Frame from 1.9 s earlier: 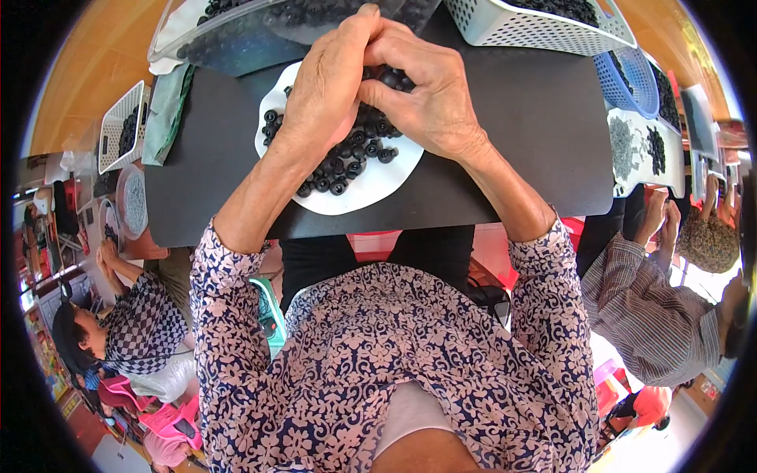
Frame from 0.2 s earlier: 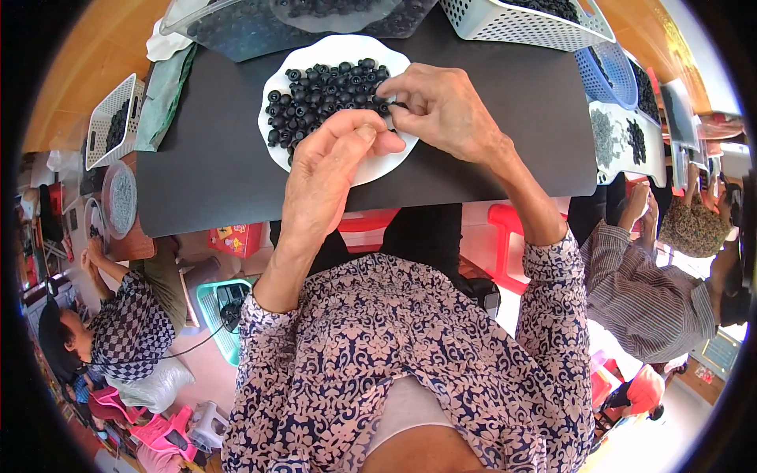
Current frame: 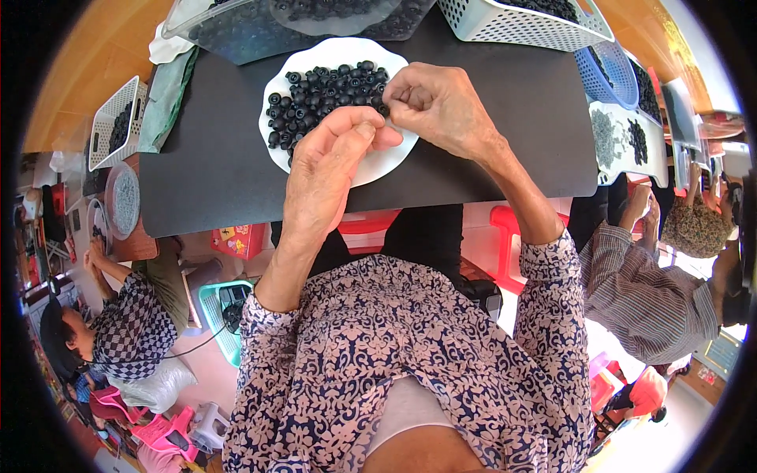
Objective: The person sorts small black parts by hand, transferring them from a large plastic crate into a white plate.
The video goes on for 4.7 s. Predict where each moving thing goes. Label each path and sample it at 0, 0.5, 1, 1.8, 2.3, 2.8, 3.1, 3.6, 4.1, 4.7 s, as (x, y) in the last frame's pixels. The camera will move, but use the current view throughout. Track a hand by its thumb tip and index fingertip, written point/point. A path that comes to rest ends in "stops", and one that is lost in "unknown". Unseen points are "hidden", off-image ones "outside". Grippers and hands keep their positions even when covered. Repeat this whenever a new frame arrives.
small black ring part: hidden hidden (374, 82) hidden hidden (384, 76) (396, 77) (417, 80) (438, 84) hidden
left hand: (362, 125)/(383, 118) (337, 110)/(344, 91) (371, 123)/(390, 106) (386, 127)/(387, 101) (365, 79)/(371, 79) (359, 34)/(383, 44) (403, 49)/(418, 44) (372, 138)/(380, 115) (368, 108)/(372, 95) (358, 32)/(385, 45)
right hand: (396, 109)/(393, 97) (413, 64)/(407, 59) (393, 60)/(385, 52) (403, 57)/(393, 47) (397, 77)/(385, 52) (377, 97)/(376, 64) (382, 89)/(384, 64) (427, 39)/(404, 39) (389, 83)/(380, 59) (371, 101)/(369, 72)

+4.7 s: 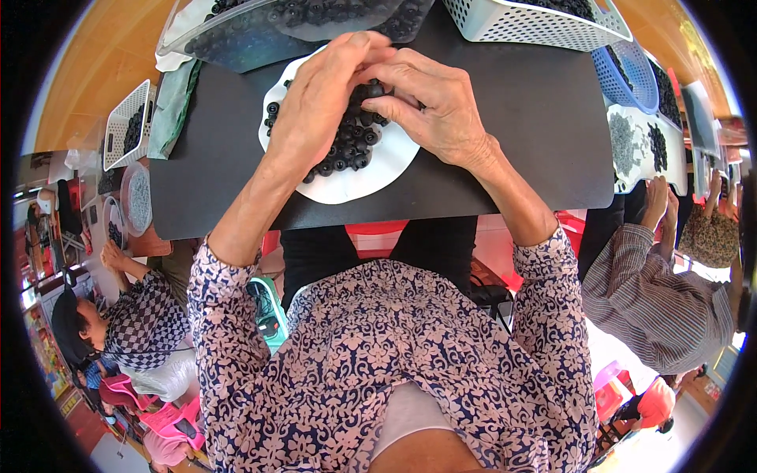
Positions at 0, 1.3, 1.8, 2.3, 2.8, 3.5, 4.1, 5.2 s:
handful of small black ring parts: hidden (440, 76) (443, 77) (446, 79) (449, 80) (437, 80) (421, 94) hidden
left hand: (351, 38)/(384, 49) (376, 71)/(378, 62) (371, 59)/(372, 49) (385, 38)/(424, 57) (378, 99)/(381, 84) (368, 54)/(380, 67) (394, 26)/(419, 55) (364, 82)/(365, 67)
right hand: (371, 109)/(367, 79) (391, 72)/(392, 54) (376, 95)/(378, 65) (373, 97)/(374, 70) (445, 32)/(422, 57) (384, 87)/(382, 55) (376, 97)/(375, 70) (399, 57)/(398, 65)

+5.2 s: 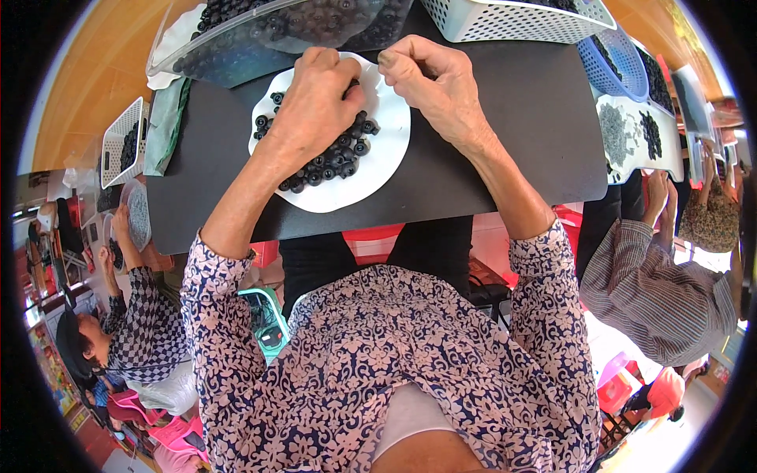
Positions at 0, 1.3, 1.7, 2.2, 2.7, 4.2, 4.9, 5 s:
handful of small black ring parts: hidden (401, 93) (399, 95) (393, 97) (422, 85) (400, 86) (408, 83) (406, 85)
left hand: (351, 90)/(351, 75) (349, 70)/(359, 56) (361, 37)/(398, 58) (368, 52)/(394, 69) (347, 95)/(345, 85) (348, 74)/(361, 77) (340, 53)/(370, 67) (350, 64)/(373, 79)
right hand: (382, 62)/(382, 71) (361, 103)/(361, 76) (357, 112)/(361, 87) (357, 107)/(365, 89) (405, 44)/(395, 69) (360, 97)/(361, 71) (369, 90)/(361, 64) (368, 93)/(360, 68)

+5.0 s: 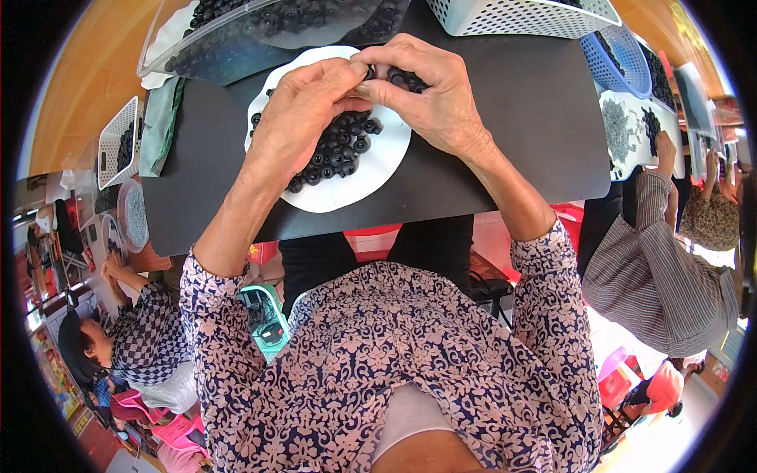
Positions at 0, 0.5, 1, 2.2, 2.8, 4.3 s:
handful of small black ring parts: (407, 80) (397, 91) (399, 94) hidden hidden hidden
left hand: (349, 60)/(372, 75) (334, 34)/(363, 51) (374, 46)/(403, 57) (365, 192)/(387, 189) (369, 190)/(389, 194) (300, 82)/(311, 82)
right hand: (367, 89)/(358, 64) (356, 103)/(353, 72) (365, 105)/(359, 79) (294, 161)/(281, 134) (362, 107)/(350, 87) (334, 99)/(324, 67)

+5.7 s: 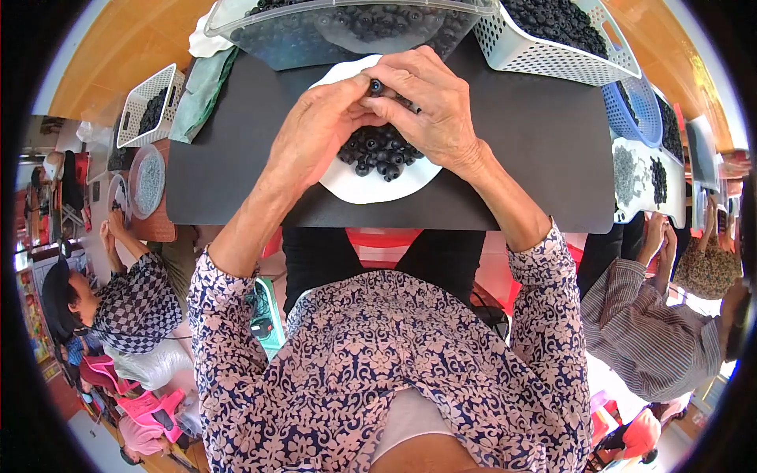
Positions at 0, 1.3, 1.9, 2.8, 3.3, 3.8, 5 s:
small black ring part: hidden (334, 95) (329, 80) hidden hidden hidden hidden
left hand: (355, 81)/(385, 89) (320, 106)/(325, 83) (327, 93)/(333, 72) (361, 83)/(366, 69) (376, 50)/(402, 63) (360, 42)/(385, 45) (370, 188)/(381, 184)
right hand: (374, 104)/(371, 78) (380, 91)/(368, 86) (377, 95)/(370, 83) (365, 116)/(361, 84) (369, 103)/(372, 79) (357, 93)/(366, 70) (405, 69)/(382, 70)

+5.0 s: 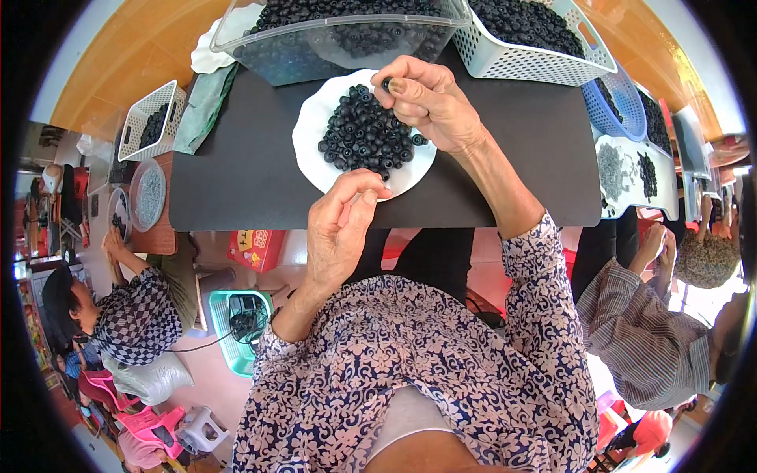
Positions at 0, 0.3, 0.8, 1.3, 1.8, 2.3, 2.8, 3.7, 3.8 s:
left hand: (371, 194)/(381, 189) (326, 175)/(329, 167) (371, 166)/(381, 143) (376, 148)/(372, 129) (341, 102)/(370, 105) (336, 100)/(362, 108) (351, 72)/(390, 84) (352, 152)/(368, 133) (351, 143)/(360, 123)
right hand: (398, 82)/(377, 84) (403, 62)/(384, 79) (409, 57)/(395, 89) (391, 74)/(379, 90) (357, 127)/(346, 91) (361, 122)/(354, 98) (360, 120)/(353, 99) (387, 73)/(377, 95) (375, 84)/(368, 92)

